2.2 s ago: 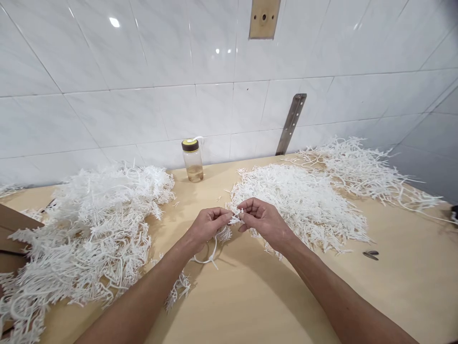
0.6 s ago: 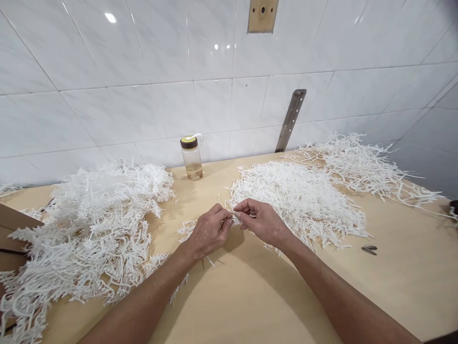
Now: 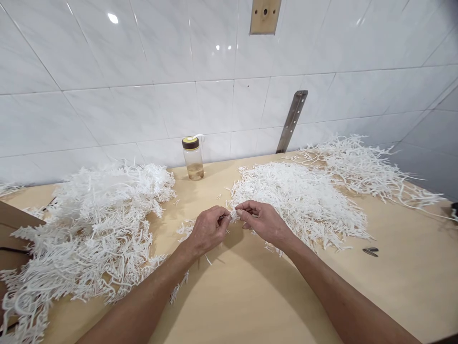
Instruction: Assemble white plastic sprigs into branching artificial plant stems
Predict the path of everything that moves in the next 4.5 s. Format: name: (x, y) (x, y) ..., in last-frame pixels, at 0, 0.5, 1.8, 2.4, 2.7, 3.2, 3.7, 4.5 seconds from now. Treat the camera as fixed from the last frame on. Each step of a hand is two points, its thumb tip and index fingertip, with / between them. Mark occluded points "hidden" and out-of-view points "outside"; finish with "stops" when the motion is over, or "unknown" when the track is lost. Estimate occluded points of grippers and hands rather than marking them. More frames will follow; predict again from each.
right hand: (238, 212)/(235, 212) (239, 212)/(236, 215) (238, 212)/(234, 214) (240, 215)/(237, 218) (241, 215)/(239, 219) (238, 216)/(237, 219) (241, 217)/(239, 221) (246, 207)/(243, 206)

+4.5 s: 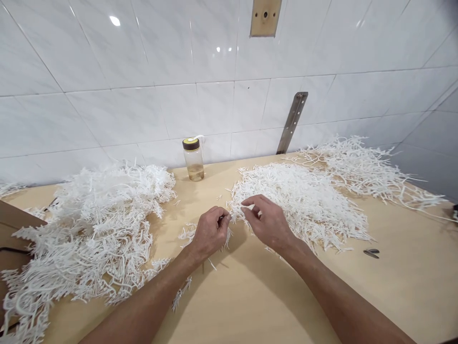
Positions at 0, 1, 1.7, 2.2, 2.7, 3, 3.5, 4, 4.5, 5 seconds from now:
white plastic branching stem with sprigs: (206, 259) (206, 260) (206, 255) (206, 256) (207, 257) (206, 257) (199, 245) (204, 251) (206, 254) (207, 256)
left hand: (227, 217)/(230, 222) (233, 218)/(233, 226) (227, 211)/(226, 219) (232, 213)/(230, 222) (232, 216)/(229, 224) (230, 217)/(229, 225) (219, 204)/(218, 211) (230, 206)/(227, 215) stops
right hand: (246, 208)/(243, 206) (240, 216)/(237, 219) (254, 203)/(251, 199) (236, 217)/(232, 218) (236, 218)/(233, 219) (237, 220)/(234, 223) (252, 208)/(252, 210) (238, 213)/(233, 209) (235, 217)/(230, 213) (232, 217)/(229, 214)

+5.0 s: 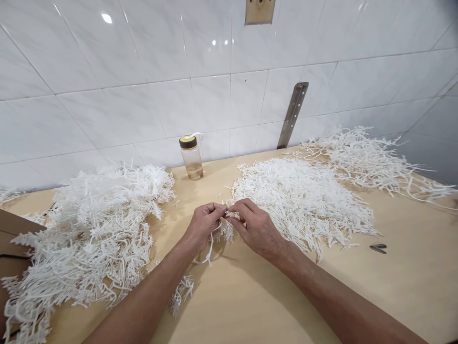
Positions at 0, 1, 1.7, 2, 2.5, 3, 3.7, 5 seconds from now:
left hand: (232, 205)/(226, 215) (232, 206)/(226, 214) (230, 208)/(227, 219) (234, 207)/(229, 219) (234, 206)/(227, 219) (235, 207)/(230, 219) (226, 211)/(227, 220) (221, 205)/(226, 195)
right hand: (232, 217)/(229, 213) (233, 214)/(231, 215) (238, 212)/(237, 216) (261, 198)/(258, 196) (256, 199)/(255, 199) (237, 213)/(233, 215) (234, 221)/(232, 228) (228, 217)/(234, 229)

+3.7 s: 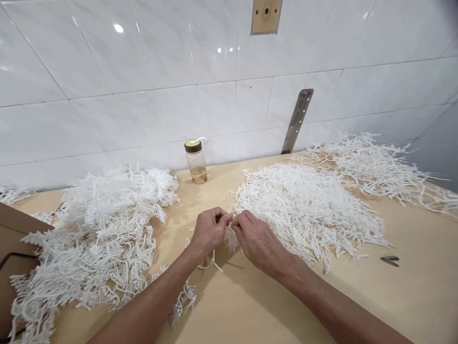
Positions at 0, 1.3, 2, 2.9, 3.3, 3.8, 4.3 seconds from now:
white plastic branching stem with sprigs: (210, 262) (206, 262) (212, 270) (215, 267) (220, 270) (222, 270) (221, 276)
left hand: (231, 216)/(231, 225) (225, 210)/(231, 200) (241, 225)/(238, 218) (234, 211)/(228, 210) (235, 211)/(226, 210) (233, 217)/(240, 215) (233, 222)/(233, 222)
right hand: (239, 226)/(236, 233) (232, 222)/(238, 235) (246, 207)/(248, 210) (247, 209)/(247, 206) (240, 217)/(240, 213) (242, 213)/(244, 214) (242, 218)/(239, 217)

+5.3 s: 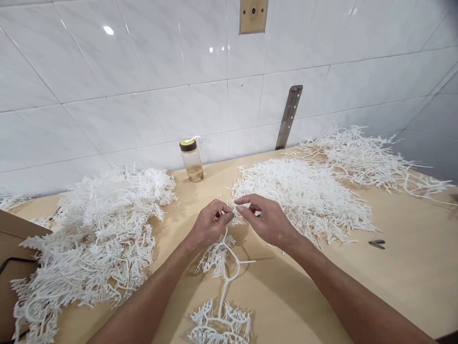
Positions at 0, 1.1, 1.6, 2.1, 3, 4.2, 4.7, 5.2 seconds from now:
left hand: (233, 213)/(232, 217) (231, 213)/(230, 218) (232, 211)/(231, 215) (231, 216)/(229, 221) (236, 211)/(233, 214) (229, 210)/(233, 207) stops
right hand: (243, 207)/(238, 203) (269, 190)/(264, 184) (239, 212)/(237, 212) (246, 205)/(244, 211) (239, 209)/(236, 207) (234, 211)/(233, 215) (234, 211)/(234, 212) (232, 212)/(233, 218)

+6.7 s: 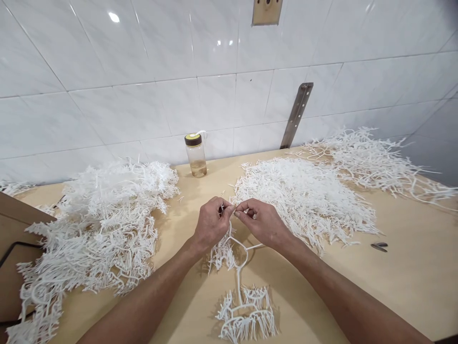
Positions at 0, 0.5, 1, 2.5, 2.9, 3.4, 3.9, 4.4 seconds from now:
white plastic branching stem with sprigs: (238, 261) (235, 265) (232, 250) (230, 252) (236, 259) stops
left hand: (232, 207)/(233, 212) (230, 209)/(230, 214) (224, 201)/(223, 208) (232, 203)/(228, 208) (239, 206)/(239, 212) (237, 209)/(238, 209) (234, 207)/(233, 212) (239, 211)/(239, 216)
right hand: (238, 212)/(236, 214) (238, 219)/(239, 224) (260, 197)/(257, 195) (272, 190)/(270, 186) (244, 204)/(244, 202) (243, 204)/(242, 207) (249, 203)/(245, 197) (246, 204)/(242, 205)

